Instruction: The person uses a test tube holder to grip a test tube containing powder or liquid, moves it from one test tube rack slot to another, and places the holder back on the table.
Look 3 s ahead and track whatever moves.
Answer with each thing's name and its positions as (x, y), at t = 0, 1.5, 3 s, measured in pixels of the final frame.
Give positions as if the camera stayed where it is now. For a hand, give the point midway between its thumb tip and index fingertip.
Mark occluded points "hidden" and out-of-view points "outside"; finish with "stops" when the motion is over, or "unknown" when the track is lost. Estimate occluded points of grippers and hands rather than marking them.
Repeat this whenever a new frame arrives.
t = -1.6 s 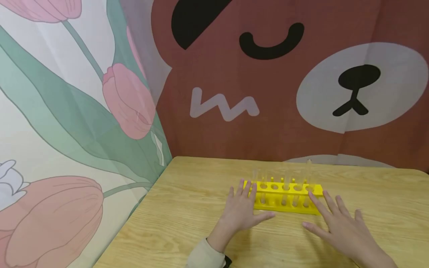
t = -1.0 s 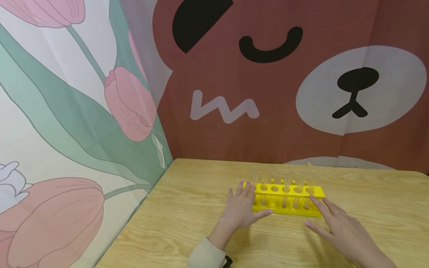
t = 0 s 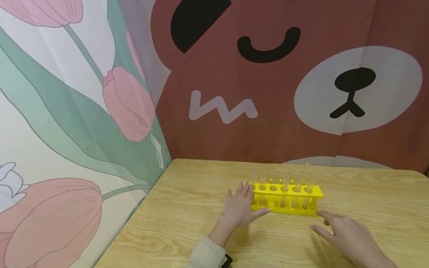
right hand: (316, 222) (324, 231) (337, 244)

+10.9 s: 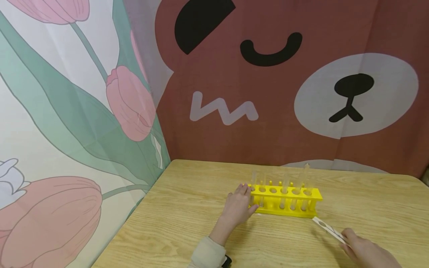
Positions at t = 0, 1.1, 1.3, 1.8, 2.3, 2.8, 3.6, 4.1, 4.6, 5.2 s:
white test tube holder clamp: (332, 232) (330, 230) (329, 230) (326, 229) (324, 228) (323, 226) (320, 223) (317, 221) (314, 221) (313, 218)
right hand: (342, 245) (341, 243) (340, 243) (337, 242) (335, 240) (334, 240) (330, 236) (327, 234) (325, 234) (323, 230)

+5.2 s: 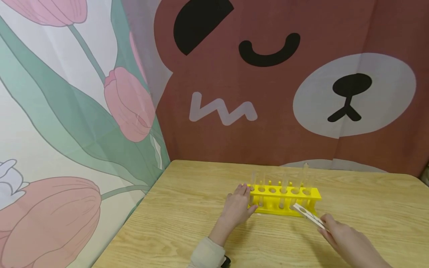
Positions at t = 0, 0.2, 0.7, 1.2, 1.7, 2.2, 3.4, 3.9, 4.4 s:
white test tube holder clamp: (312, 217) (311, 217) (309, 217) (307, 216) (305, 216) (305, 215) (301, 213) (299, 212) (298, 211)
right hand: (322, 229) (322, 230) (319, 230) (317, 229) (316, 228) (315, 228) (311, 225) (310, 225) (308, 223)

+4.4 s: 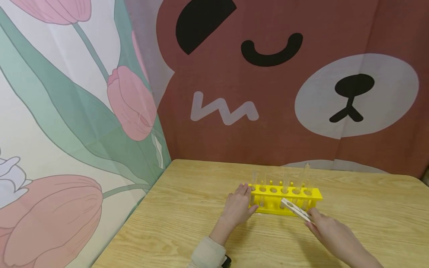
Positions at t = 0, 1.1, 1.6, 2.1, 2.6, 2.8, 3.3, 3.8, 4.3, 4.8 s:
white test tube holder clamp: (299, 211) (298, 210) (296, 209) (294, 208) (292, 207) (292, 207) (291, 205) (290, 204) (289, 202) (287, 201)
right hand: (309, 223) (307, 221) (305, 220) (303, 219) (301, 217) (300, 217) (300, 215) (299, 214) (298, 213) (296, 211)

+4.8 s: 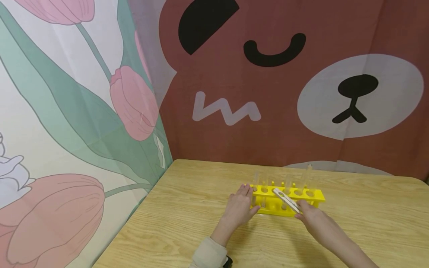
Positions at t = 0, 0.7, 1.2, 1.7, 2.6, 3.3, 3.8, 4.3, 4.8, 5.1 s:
white test tube holder clamp: (289, 202) (287, 202) (286, 201) (286, 202) (284, 202) (282, 201) (281, 200) (279, 199) stops
right hand: (298, 212) (295, 212) (294, 212) (294, 213) (293, 216) (291, 215) (290, 214) (290, 213) stops

